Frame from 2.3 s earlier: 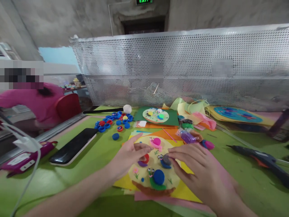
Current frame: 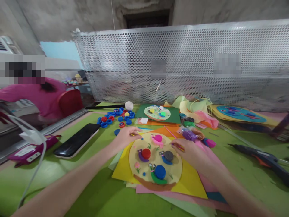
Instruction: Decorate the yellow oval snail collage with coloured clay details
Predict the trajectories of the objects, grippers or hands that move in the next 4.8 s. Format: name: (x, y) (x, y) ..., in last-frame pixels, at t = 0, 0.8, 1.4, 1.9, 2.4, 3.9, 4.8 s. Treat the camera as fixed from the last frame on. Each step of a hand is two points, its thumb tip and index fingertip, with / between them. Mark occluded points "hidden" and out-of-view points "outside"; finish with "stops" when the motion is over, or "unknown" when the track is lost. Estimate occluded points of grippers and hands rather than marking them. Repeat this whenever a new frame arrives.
yellow sheet with oval snail collage: (155, 161) (155, 173) (157, 175) stops
left hand: (142, 138)/(142, 132) (139, 137)/(139, 136) (139, 141)/(141, 137) (139, 142)/(141, 139) (137, 142)/(140, 139) (148, 148)/(152, 143) (139, 145)/(148, 136)
right hand: (174, 145)/(170, 146) (175, 148)/(180, 156) (172, 148)/(171, 152) (174, 149)/(169, 151) unknown

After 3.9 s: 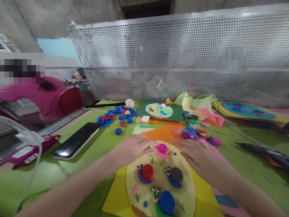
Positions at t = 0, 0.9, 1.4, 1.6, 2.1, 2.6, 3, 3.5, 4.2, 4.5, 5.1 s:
yellow sheet with oval snail collage: (160, 177) (160, 177) (160, 177) (160, 177) (160, 177) (160, 177) (160, 177) (159, 177) (151, 162) stops
bag of purple clay: (188, 134) (188, 134) (188, 134) (188, 134) (188, 134) (188, 134) (188, 134) (188, 134) (188, 134) (192, 134) (176, 158)
left hand: (150, 149)/(154, 143) (141, 145)/(150, 135) (147, 147)/(156, 142) (149, 147)/(155, 137) (150, 144)/(156, 135) (145, 151)/(154, 135) (145, 151)/(151, 129) (142, 148)/(149, 128) (137, 144)/(140, 128) (138, 143)/(142, 128) (157, 154)/(157, 153)

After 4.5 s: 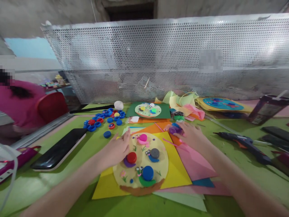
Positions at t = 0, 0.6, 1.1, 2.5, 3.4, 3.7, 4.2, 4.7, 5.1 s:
bag of purple clay: (175, 130) (157, 153) (162, 175) (134, 114) (134, 114) (134, 114) (137, 114) (134, 121) (132, 121)
bag of blue clay: (177, 125) (177, 125) (177, 125) (177, 125) (172, 125) (173, 126) (170, 129) (172, 122) (171, 127)
bag of pink clay: (185, 138) (185, 138) (185, 138) (181, 135) (150, 130) stops
left hand: (127, 145)/(131, 129) (143, 152)/(145, 151) (152, 169)/(144, 177) (142, 133)/(146, 142) (124, 125)/(125, 126) (125, 129)/(126, 127) (140, 119)/(140, 114) (130, 128)/(134, 124) (134, 129)/(138, 124)
right hand: (178, 132)/(177, 126) (165, 145)/(158, 153) (156, 162)/(157, 168) (185, 138)/(179, 128) (174, 124)/(173, 118) (176, 130)/(177, 124) (169, 133)/(169, 125) (171, 127)/(169, 118) (174, 126)/(171, 122)

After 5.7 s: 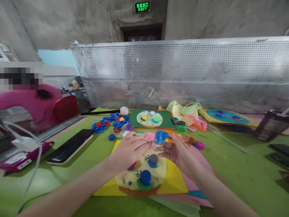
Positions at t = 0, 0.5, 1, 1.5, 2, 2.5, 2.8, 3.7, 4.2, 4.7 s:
bag of blue clay: (161, 137) (155, 147) (159, 148) (166, 151) (163, 142) (162, 143) (161, 144) (158, 151) (158, 154) (160, 156)
left hand: (148, 147)/(152, 150) (155, 159)/(150, 166) (153, 155)/(146, 160) (147, 147)/(143, 142) (147, 141)/(139, 117) (146, 141)/(139, 119) (148, 141)/(132, 117) (148, 145)/(134, 118) (151, 147)/(133, 118) unknown
right hand: (170, 135)/(167, 140) (153, 167)/(162, 171) (163, 157)/(170, 159) (160, 156)/(160, 144) (165, 147)/(164, 136) (162, 150)/(162, 137) (161, 152)/(160, 137) (158, 160)/(156, 145) (157, 165)/(154, 150) (158, 160)/(154, 149)

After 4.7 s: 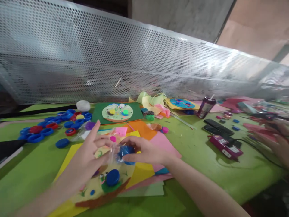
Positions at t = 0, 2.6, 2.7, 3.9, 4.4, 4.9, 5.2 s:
bag of blue clay: (126, 154) (128, 162) (128, 162) (130, 174) (145, 141) (158, 128) (156, 132)
right hand: (123, 159)/(119, 147) (124, 148)/(123, 152) (125, 148)/(124, 151) (118, 163)/(119, 161) (138, 126)/(138, 133) (153, 118)/(154, 116) (151, 122)/(152, 118)

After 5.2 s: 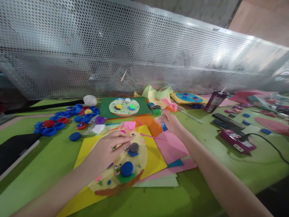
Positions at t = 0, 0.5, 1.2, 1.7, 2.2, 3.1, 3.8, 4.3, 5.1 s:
yellow sheet with oval snail collage: (118, 158) (118, 158) (118, 158) (118, 158) (117, 159) (119, 172) (119, 173) (121, 174) (128, 180)
left hand: (130, 142)/(134, 139) (128, 140)/(128, 140) (130, 142)/(134, 140) (130, 140)/(132, 128) (118, 135)/(126, 124) (119, 134)/(122, 126) (111, 135)/(116, 132) (110, 143)/(111, 134) (109, 149)/(115, 139)
right hand: (159, 116)/(160, 112) (147, 134)/(141, 133) (132, 145)/(129, 146) (138, 137)/(137, 138) (141, 135)/(141, 138) (140, 135)/(139, 135) (140, 136)/(137, 136) (142, 141)/(141, 143) (138, 140)/(133, 141)

